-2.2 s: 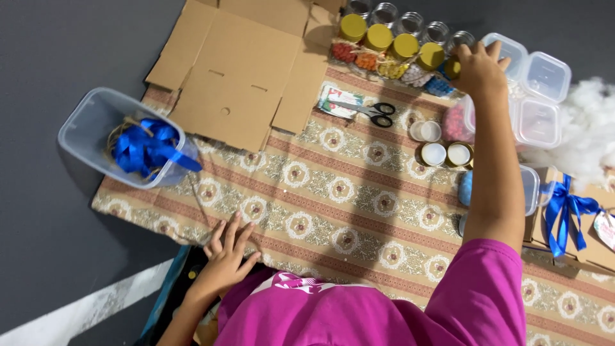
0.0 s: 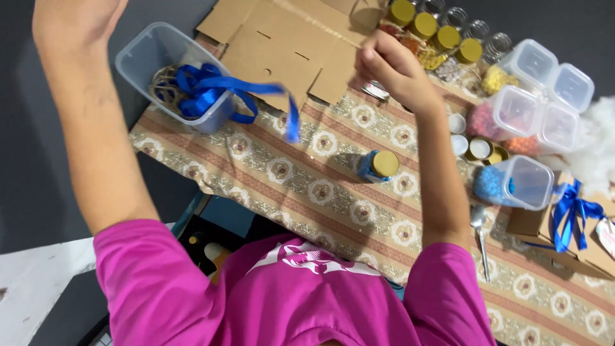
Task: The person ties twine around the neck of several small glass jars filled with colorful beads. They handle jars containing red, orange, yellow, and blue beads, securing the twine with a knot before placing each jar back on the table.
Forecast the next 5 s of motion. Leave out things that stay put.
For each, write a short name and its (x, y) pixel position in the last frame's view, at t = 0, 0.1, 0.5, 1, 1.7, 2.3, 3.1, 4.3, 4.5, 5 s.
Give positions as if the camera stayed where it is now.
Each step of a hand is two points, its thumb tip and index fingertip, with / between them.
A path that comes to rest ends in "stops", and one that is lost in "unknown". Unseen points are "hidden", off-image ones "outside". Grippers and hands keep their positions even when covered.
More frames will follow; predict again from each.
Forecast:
gold-lidded jar of blue beads: (379, 165) (379, 165) (379, 165) (379, 165) (379, 165) (392, 170) (396, 152) stops
piece of jute twine: hidden hidden (423, 159) (408, 160) (389, 200) (391, 177) (403, 136) (404, 145) (405, 145) (406, 140)
right hand: (365, 55)/(360, 70) (387, 77)/(380, 86) (428, 160)/(426, 159) (429, 168)/(424, 166) (392, 208)/(388, 209) (395, 185)/(390, 186) (416, 150)/(414, 147) (427, 149)/(417, 144) (419, 154)/(410, 144) (419, 136)/(418, 132)

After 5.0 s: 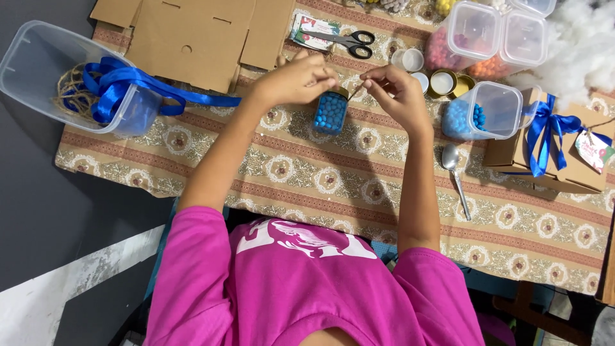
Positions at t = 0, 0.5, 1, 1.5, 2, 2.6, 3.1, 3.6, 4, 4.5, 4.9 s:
gold-lidded jar of blue beads: (332, 110) (332, 110) (332, 110) (333, 105) (331, 109) (340, 105) (343, 103) (351, 108) (354, 112) (345, 109) (340, 112)
piece of jute twine: (354, 92) (354, 89) (355, 90) (353, 79) (357, 80) (353, 87) (353, 93) (362, 107) (362, 109) (354, 102) (347, 112)
left hand: (332, 86)/(336, 88) (347, 96)/(342, 102) (342, 101)/(347, 88) (341, 92)/(345, 86) (344, 92)/(354, 86) (349, 116)/(348, 92) (351, 122)/(354, 73) (342, 101)/(355, 82) (334, 91)/(362, 87) (328, 89)/(352, 91) (335, 92)/(356, 93)
right hand: (366, 84)/(365, 80) (355, 96)/(365, 71) (368, 96)/(370, 83) (352, 84)/(353, 73) (344, 99)/(348, 93) (366, 92)/(364, 84) (373, 113)/(370, 103) (367, 124)/(371, 121) (365, 122)/(367, 118) (366, 115)/(360, 111) (354, 133)/(346, 127)

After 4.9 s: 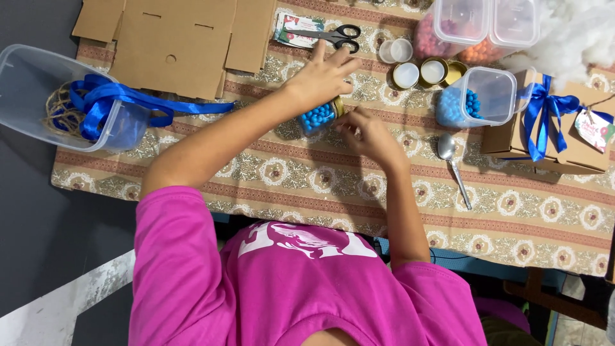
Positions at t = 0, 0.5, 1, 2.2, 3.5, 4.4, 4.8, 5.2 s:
gold-lidded jar of blue beads: (320, 115) (309, 128) (309, 128) (309, 128) (309, 128) (306, 140) (299, 152) (302, 147)
piece of jute twine: (334, 111) (327, 122) (325, 133) (324, 138) (312, 149) (310, 148) (310, 139) (312, 131)
left hand: (320, 91)/(342, 90) (302, 121)/(304, 110) (307, 142)/(311, 138) (306, 138)/(310, 133) (292, 144)/(298, 138) (307, 163)/(311, 144) (308, 151)/(309, 142) (307, 139)/(312, 128)
right hand: (342, 131)/(334, 126) (346, 123)/(339, 118) (335, 141)/(335, 126) (336, 145)/(338, 138) (329, 158)/(328, 152) (316, 159)/(315, 150) (318, 145)/(318, 142) (321, 131)/(323, 129)

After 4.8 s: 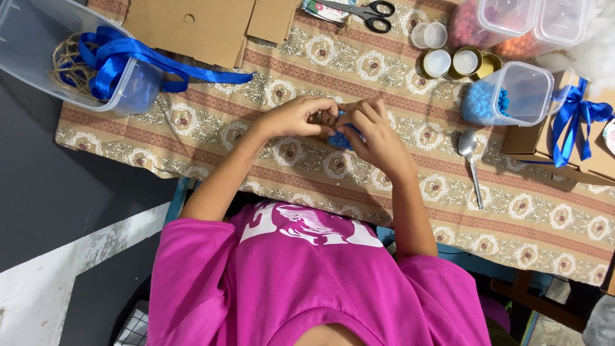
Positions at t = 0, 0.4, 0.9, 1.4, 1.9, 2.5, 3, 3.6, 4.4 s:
piece of jute twine: (333, 121) (335, 113) (341, 106) (340, 104) (331, 109) (333, 110) (333, 108) (331, 112) (337, 112)
left hand: (329, 134)/(331, 124) (328, 121)/(335, 110) (332, 113)/(341, 107) (332, 110)/(335, 108) (324, 110)/(324, 106) (327, 114)/(328, 107) (327, 114)/(329, 103) (321, 114)/(328, 103) (324, 123)/(324, 119)
right hand: (341, 128)/(343, 125) (344, 114)/(346, 112) (342, 109)/(345, 109) (340, 108)/(343, 103) (335, 114)/(337, 110) (336, 114)/(337, 114) (339, 116)/(344, 111) (342, 113)/(344, 114) (350, 117)/(355, 112)

